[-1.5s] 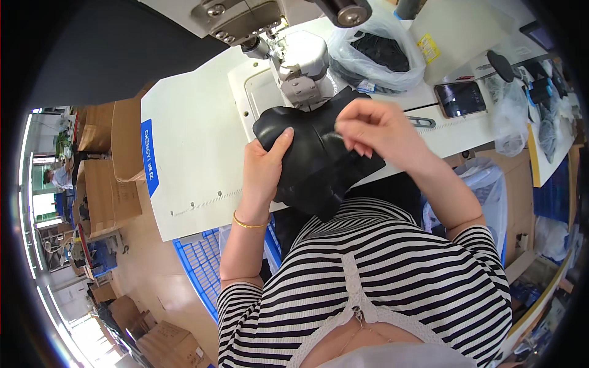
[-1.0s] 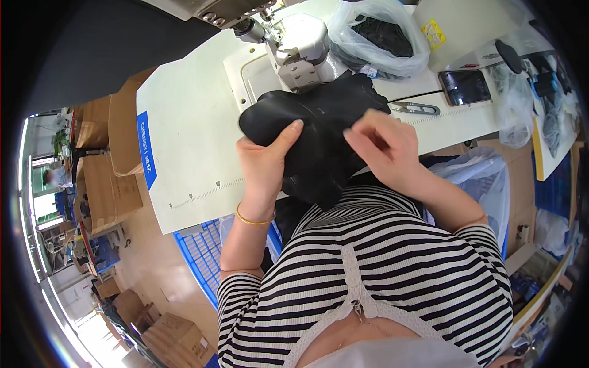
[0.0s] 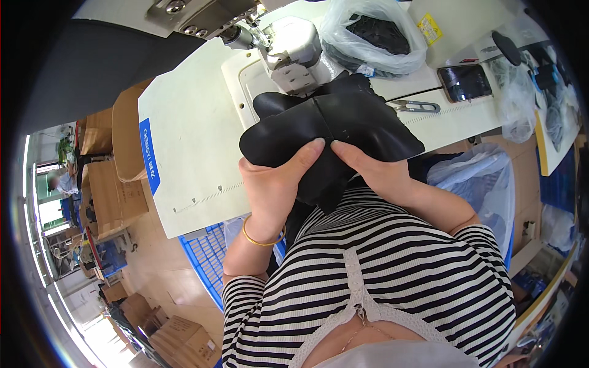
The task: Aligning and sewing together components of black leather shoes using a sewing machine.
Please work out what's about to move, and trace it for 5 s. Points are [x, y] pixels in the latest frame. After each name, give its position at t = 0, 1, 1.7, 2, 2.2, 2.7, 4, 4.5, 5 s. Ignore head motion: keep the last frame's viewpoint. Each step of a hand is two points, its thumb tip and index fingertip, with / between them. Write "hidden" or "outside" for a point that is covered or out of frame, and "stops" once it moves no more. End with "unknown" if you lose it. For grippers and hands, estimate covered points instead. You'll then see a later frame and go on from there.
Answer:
black leather shoe upper: [327, 131] [330, 130] [319, 127] [302, 99] [284, 81] [284, 61] [285, 60] [284, 53] [294, 87]
left hand: [315, 141]/[304, 127] [293, 132]/[298, 118] [308, 135]/[293, 116] [288, 110]/[276, 94] [269, 85]/[259, 71] [262, 50]/[257, 49] [259, 53]/[256, 48] [252, 55]/[254, 48] [275, 103]/[268, 81]
right hand: [339, 150]/[334, 129] [341, 146]/[338, 127] [364, 107]/[353, 97] [351, 84]/[340, 76] [328, 48]/[321, 48] [320, 20]/[312, 27] [317, 19]/[310, 27] [314, 16]/[307, 24] [320, 68]/[318, 56]

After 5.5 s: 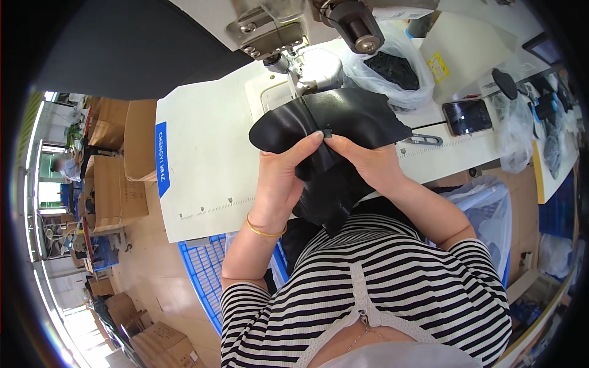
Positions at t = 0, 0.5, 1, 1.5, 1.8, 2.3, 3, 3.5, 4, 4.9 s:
black leather shoe upper: [324, 126] [320, 128] [319, 131] [319, 129] [313, 124] [307, 97] [308, 85] [308, 86] [309, 81] [302, 113]
left hand: [316, 136]/[309, 118] [314, 136]/[304, 115] [313, 137]/[304, 120] [314, 139]/[302, 118] [307, 131]/[296, 111] [293, 100]/[288, 87] [288, 75]/[285, 70] [288, 76]/[285, 70] [286, 75]/[281, 69] [258, 111]/[262, 102]

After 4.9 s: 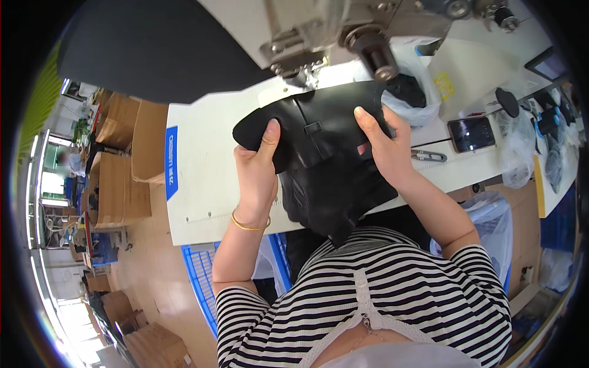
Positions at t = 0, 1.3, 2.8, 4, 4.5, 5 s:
black leather shoe upper: [315, 126] [242, 169] stops
black leather shoe upper: [333, 191] [325, 170] [327, 169] [349, 169] [351, 168] [353, 167]
left hand: [273, 121]/[277, 113] [300, 165]/[298, 180] [329, 178]/[326, 182] [339, 179]/[333, 166] [343, 182]/[335, 165] [345, 183]/[338, 161]
right hand: [358, 107]/[353, 116] [354, 192]/[356, 186] [341, 178]/[338, 173] [354, 183]/[354, 168] [354, 182]/[355, 169] [355, 186]/[357, 171]

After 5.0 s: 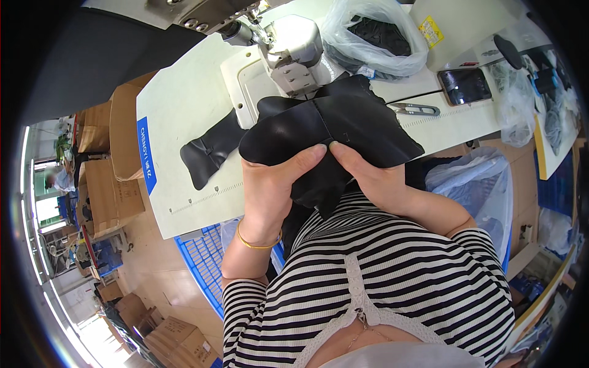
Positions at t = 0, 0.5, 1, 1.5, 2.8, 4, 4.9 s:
black leather shoe upper: [327, 131] [321, 124] [284, 69] [283, 57] [284, 59] [307, 111] [307, 112]
left hand: [321, 150]/[309, 125] [308, 139]/[294, 115] [265, 71]/[258, 57] [259, 51]/[255, 45] [253, 68]/[255, 57] [302, 128]/[286, 106] [299, 127]/[288, 108]
right hand: [334, 153]/[335, 135] [366, 116]/[360, 100] [323, 34]/[319, 38] [319, 18]/[311, 27] [318, 22]/[314, 26] [319, 128]/[317, 106] [318, 127]/[317, 106]

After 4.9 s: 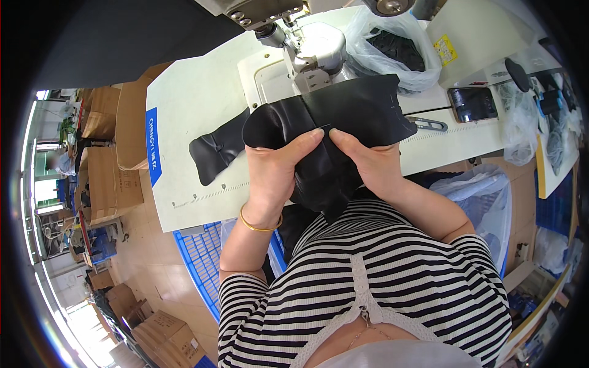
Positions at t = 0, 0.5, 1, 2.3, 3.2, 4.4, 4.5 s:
black leather shoe upper: [327, 120] [311, 89] [309, 66] [304, 61] [254, 119] [224, 151] [224, 151]
black leather shoe upper: [325, 151] [325, 151] [325, 151] [325, 151] [325, 151] [314, 161] [317, 154]
left hand: [318, 134]/[309, 114] [293, 91]/[287, 75] [286, 53]/[283, 52] [275, 53]/[280, 49] [212, 125]/[218, 121] [285, 140]/[297, 143] [289, 142]/[298, 143]
right hand: [335, 135]/[336, 115] [360, 72]/[350, 79] [352, 35]/[343, 41] [344, 29]/[336, 36] [325, 132]/[322, 108] [330, 189]/[330, 175] [337, 170]/[340, 157]

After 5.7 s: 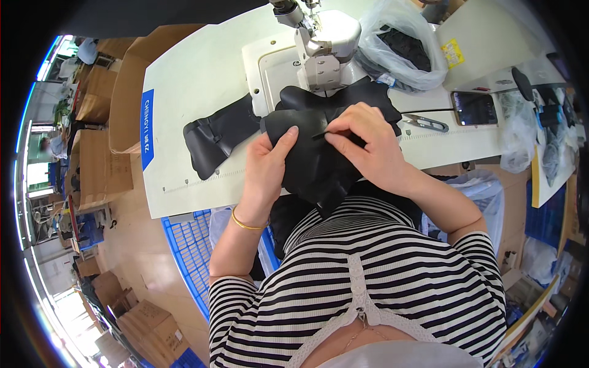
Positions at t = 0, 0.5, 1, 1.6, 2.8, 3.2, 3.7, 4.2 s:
black leather shoe upper: [320, 143] [324, 136] [339, 143] [341, 142] [338, 144] [338, 140] [338, 120] [317, 61]
left hand: [293, 127]/[303, 128] [314, 140]/[310, 131] [333, 153]/[326, 138] [334, 151]/[328, 137] [326, 138]/[324, 129] [333, 150]/[325, 132] [329, 128]/[320, 105] [301, 59]/[295, 45]
right hand: [334, 140]/[336, 134] [341, 152]/[349, 146] [360, 158]/[354, 150] [348, 162]/[352, 146] [345, 158]/[350, 140] [346, 159]/[349, 143] [380, 117]/[372, 107] [357, 43]/[351, 42]

